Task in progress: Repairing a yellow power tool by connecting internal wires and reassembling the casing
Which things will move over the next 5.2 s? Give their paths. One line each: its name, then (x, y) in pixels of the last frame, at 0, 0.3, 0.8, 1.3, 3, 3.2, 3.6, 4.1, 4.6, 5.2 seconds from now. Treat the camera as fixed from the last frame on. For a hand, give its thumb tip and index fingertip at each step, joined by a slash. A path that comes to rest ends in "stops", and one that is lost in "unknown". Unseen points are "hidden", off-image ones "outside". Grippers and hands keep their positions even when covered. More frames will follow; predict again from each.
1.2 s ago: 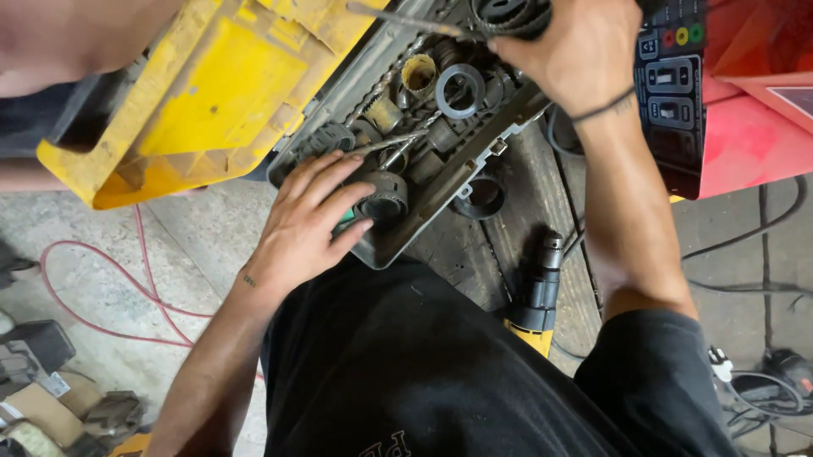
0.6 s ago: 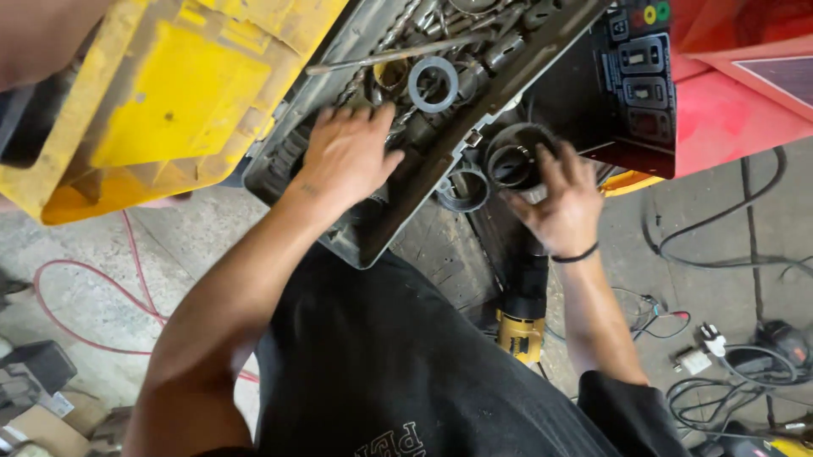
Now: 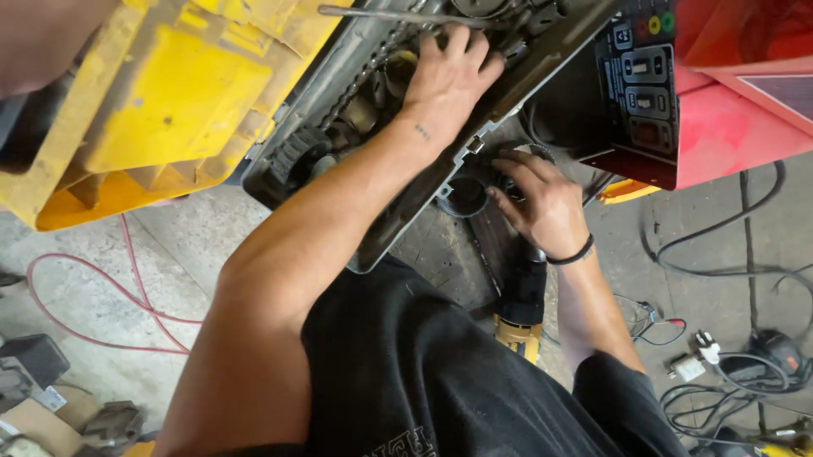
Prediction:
grey toolbox with yellow lid: (286, 108) (286, 108) (286, 108) (286, 108) (286, 108) (286, 108) (286, 108) (286, 108) (291, 82) (326, 43)
metal drill chuck: hidden hidden (350, 119) (350, 119) hidden hidden hidden (324, 154) stops
left hand: (459, 88)/(495, 58) (473, 81)/(482, 66) (350, 208)/(312, 197) (405, 148)/(400, 135) (411, 90)/(442, 42) (375, 178)/(397, 109) (343, 155)/(359, 111) (332, 184)/(328, 143) (247, 196)/(252, 167) (190, 140)/(197, 128)
right hand: (491, 187)/(498, 162) (528, 149)/(534, 136) (551, 81)/(554, 72) (556, 76)/(552, 75) (543, 84)/(565, 64) (542, 74)/(560, 63) (587, 54)/(587, 67) (481, 2)/(472, 11) (540, 184)/(564, 185) (533, 153)/(544, 157)

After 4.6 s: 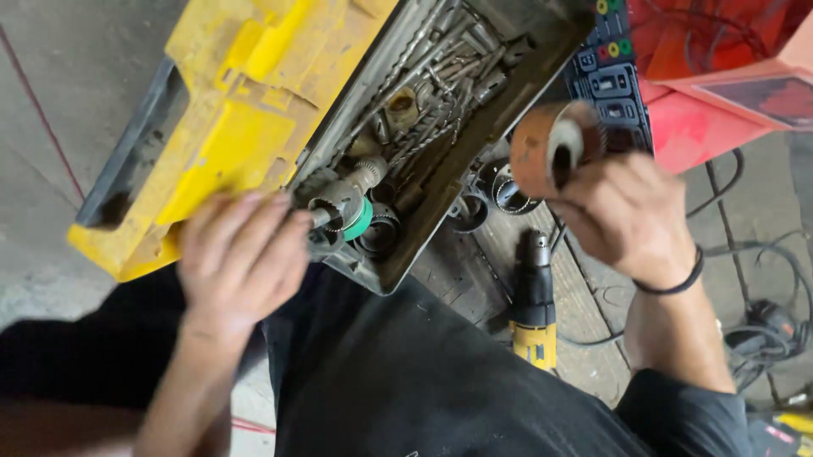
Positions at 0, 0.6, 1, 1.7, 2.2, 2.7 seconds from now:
grey toolbox with yellow lid: (324, 133) (348, 98) (339, 100) (307, 119) (304, 125) (300, 131)
orange hole saw: (555, 149) (540, 137) (525, 165) (507, 162) stops
metal drill chuck: (346, 197) (346, 197) (346, 197) (390, 144) (401, 108) hidden
left hand: (297, 236)/(298, 210) (245, 194)/(247, 182) (274, 262)/(283, 243) (257, 234)/(271, 224) (258, 222)/(262, 218) (258, 223)/(263, 219)
right hand: (547, 193)/(568, 191) (528, 167)/(538, 170) (506, 201)/(515, 195) (384, 165)/(400, 119) (366, 213)/(378, 149) (386, 189)/(386, 150)

